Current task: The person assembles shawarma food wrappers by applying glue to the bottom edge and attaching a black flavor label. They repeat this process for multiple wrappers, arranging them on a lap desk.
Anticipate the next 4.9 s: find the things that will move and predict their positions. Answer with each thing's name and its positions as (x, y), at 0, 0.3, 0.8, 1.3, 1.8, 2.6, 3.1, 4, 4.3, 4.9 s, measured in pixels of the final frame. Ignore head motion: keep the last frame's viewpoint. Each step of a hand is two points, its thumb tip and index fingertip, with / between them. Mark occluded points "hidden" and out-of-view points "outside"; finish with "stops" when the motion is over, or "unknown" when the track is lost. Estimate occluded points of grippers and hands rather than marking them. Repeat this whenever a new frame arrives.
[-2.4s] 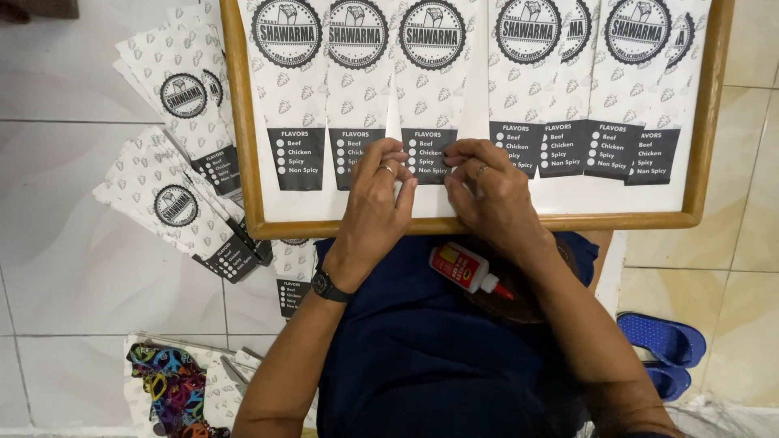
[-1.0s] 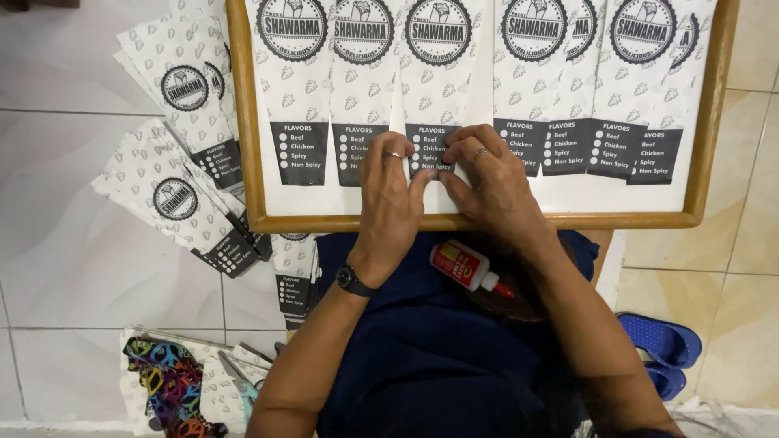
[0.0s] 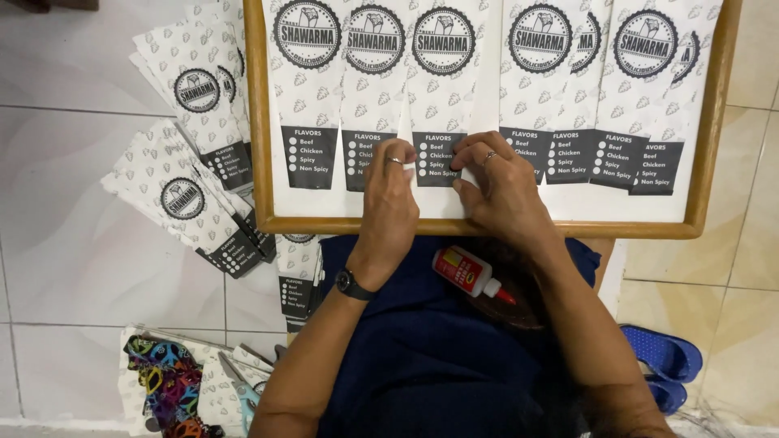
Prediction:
shawarma paper wrapper: (372, 74) (372, 74) (372, 74) (372, 74) (371, 76) (391, 81) stops
left hand: (416, 168)/(416, 156) (424, 173)/(418, 153) (437, 180)/(423, 150) (417, 181)/(423, 160) (349, 191)/(354, 172) (369, 198)/(368, 192) (373, 185)/(368, 187) (381, 179)/(364, 167) (371, 178)/(363, 165) (368, 174)/(364, 166)
right hand: (457, 182)/(457, 167) (457, 183)/(456, 168) (458, 183)/(456, 169) (447, 183)/(452, 167) (420, 182)/(413, 169) (401, 192)/(403, 192) (405, 182)/(408, 191) (399, 187)/(396, 170) (393, 186)/(396, 170) (405, 186)/(396, 169)

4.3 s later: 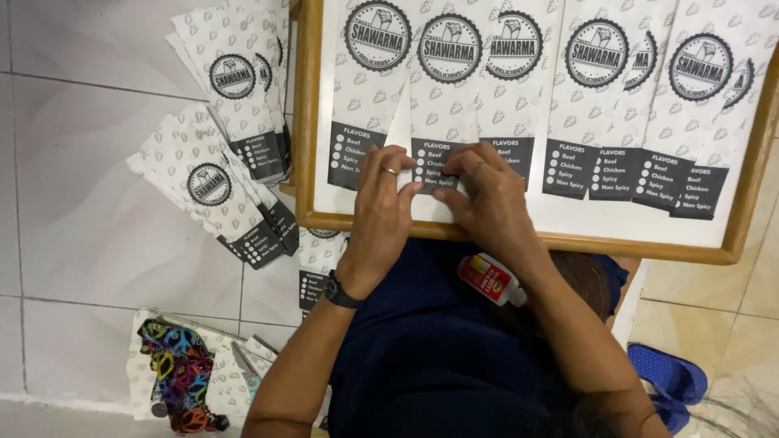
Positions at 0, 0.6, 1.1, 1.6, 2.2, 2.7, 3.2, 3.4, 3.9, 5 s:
shawarma paper wrapper: (446, 83) (447, 81) (445, 82) (446, 82) (447, 82) (465, 82) stops
shawarma paper wrapper: (371, 73) (371, 73) (371, 73) (371, 73) (373, 69) (395, 74) (387, 76) (384, 75) (388, 69) (397, 75)
left hand: (419, 181)/(413, 167) (416, 176)/(412, 167) (415, 177)/(410, 165) (424, 179)/(414, 166) (388, 172)/(374, 147) (378, 193)/(384, 168) (377, 195)/(381, 180) (376, 192)/(380, 182) (375, 192)/(377, 176) (373, 184)/(354, 151)
right hand: (439, 190)/(446, 174) (451, 191)/(447, 174) (444, 187)/(445, 173) (444, 186)/(445, 175) (450, 187)/(439, 174) (421, 190)/(415, 177) (402, 188)/(398, 183) (398, 196)/(396, 185) (404, 189)/(401, 183) (409, 180)/(403, 175)

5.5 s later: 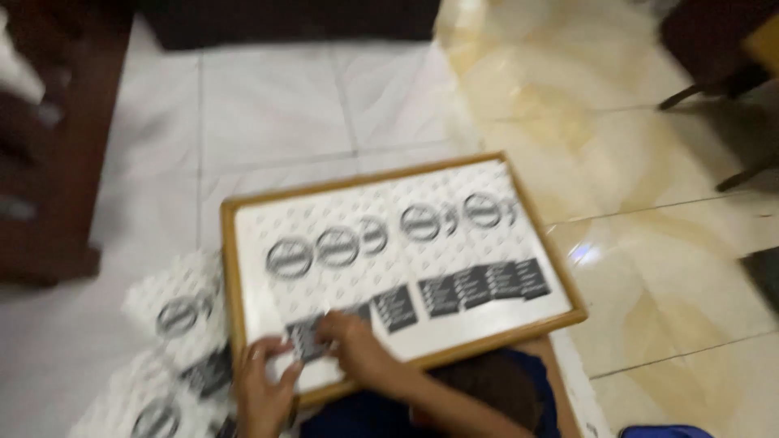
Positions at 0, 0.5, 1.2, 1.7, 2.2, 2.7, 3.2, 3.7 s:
left hand: (296, 365)/(280, 345) (295, 355)/(276, 349) (294, 355)/(285, 349) (287, 356)/(286, 349) (288, 359)/(281, 349) (298, 353)/(286, 349) (293, 353)/(282, 350) (277, 354)/(285, 345)
right hand: (324, 352)/(321, 349) (324, 351)/(314, 344) (320, 349)/(312, 346) (323, 347)/(312, 345) (314, 360)/(300, 362) (328, 353)/(325, 364) (310, 350)/(313, 342) (331, 339)/(326, 341)

